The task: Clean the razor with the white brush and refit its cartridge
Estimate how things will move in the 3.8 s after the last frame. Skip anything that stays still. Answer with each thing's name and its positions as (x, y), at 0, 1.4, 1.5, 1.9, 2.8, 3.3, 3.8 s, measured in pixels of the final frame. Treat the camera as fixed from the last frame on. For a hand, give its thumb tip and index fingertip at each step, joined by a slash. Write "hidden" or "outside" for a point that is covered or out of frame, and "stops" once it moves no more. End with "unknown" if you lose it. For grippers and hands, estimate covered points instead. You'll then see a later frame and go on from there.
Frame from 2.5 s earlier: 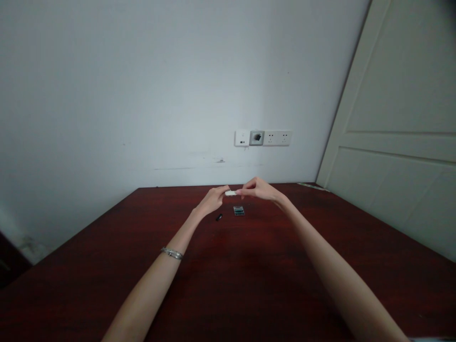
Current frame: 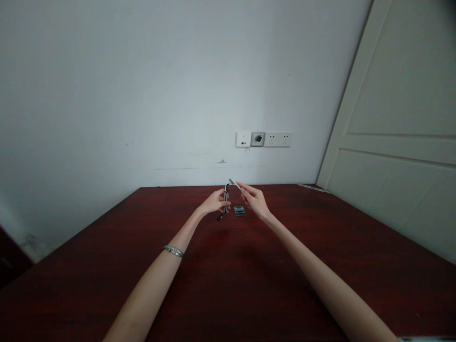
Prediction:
white brush: (239, 188) (240, 195) (245, 195) (241, 197) (241, 199) (243, 194) (242, 194)
left hand: (232, 204)/(228, 199) (225, 197)/(230, 199) (225, 196)/(230, 198) (222, 196)/(230, 199) (223, 198)/(230, 200) (233, 211)/(230, 206) (234, 211)/(230, 206)
right hand: (242, 189)/(237, 183) (242, 192)/(247, 200) (245, 192)/(250, 200) (242, 195)/(247, 202) (241, 196)/(245, 204) (244, 191)/(247, 200) (244, 191)/(246, 199)

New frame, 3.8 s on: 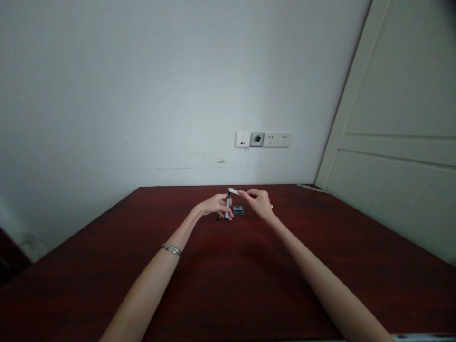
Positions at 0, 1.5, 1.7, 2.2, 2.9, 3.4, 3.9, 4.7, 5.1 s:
silver and black razor handle: (228, 206) (217, 199) stops
white brush: (241, 194) (241, 218) (242, 221) stops
left hand: (233, 211)/(229, 205) (222, 204)/(221, 199) stops
right hand: (243, 191)/(245, 199) (244, 220)/(239, 219) (245, 223)/(239, 222) (245, 223)/(239, 221) (244, 218)/(241, 216) (240, 209)/(239, 211) stops

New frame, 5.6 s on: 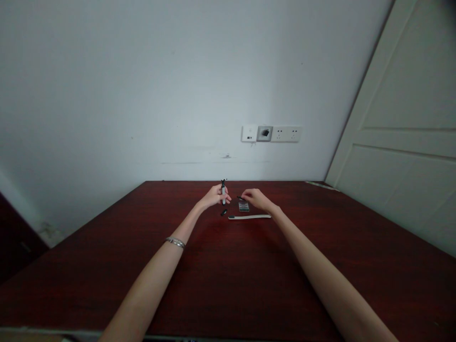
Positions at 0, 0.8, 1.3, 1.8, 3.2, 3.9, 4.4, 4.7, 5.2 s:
silver and black razor handle: (224, 193) (228, 193) (225, 189) (224, 187) (238, 197) stops
dark razor cartridge: (240, 198) (235, 199) (234, 195) (234, 191) (238, 181) stops
left hand: (229, 196)/(227, 193) (235, 198)/(232, 193) (232, 193)/(229, 189) (231, 189)/(228, 186) (246, 203)/(239, 201) (243, 201)/(238, 198) stops
right hand: (243, 197)/(241, 200) (236, 197)/(237, 201) (238, 196)/(234, 193) (238, 193)/(235, 191) (241, 184)/(238, 180) stops

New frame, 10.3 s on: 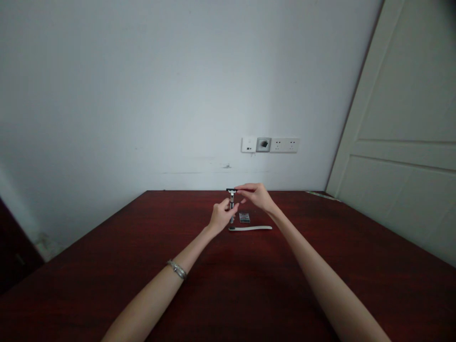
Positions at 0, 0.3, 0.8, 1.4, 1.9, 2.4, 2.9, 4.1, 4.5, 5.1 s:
silver and black razor handle: (232, 206) (232, 206) (233, 207) (232, 206) (233, 206) (232, 207) (232, 205) (227, 197) (228, 204) (227, 208)
left hand: (238, 205)/(234, 209) (238, 206)/(235, 209) (239, 205)/(236, 209) (238, 204)/(233, 209) (239, 205)/(235, 209) (239, 206)/(236, 208) (238, 205)/(234, 209) (235, 195)/(236, 199) (229, 192)/(234, 194) (229, 193)/(232, 201)

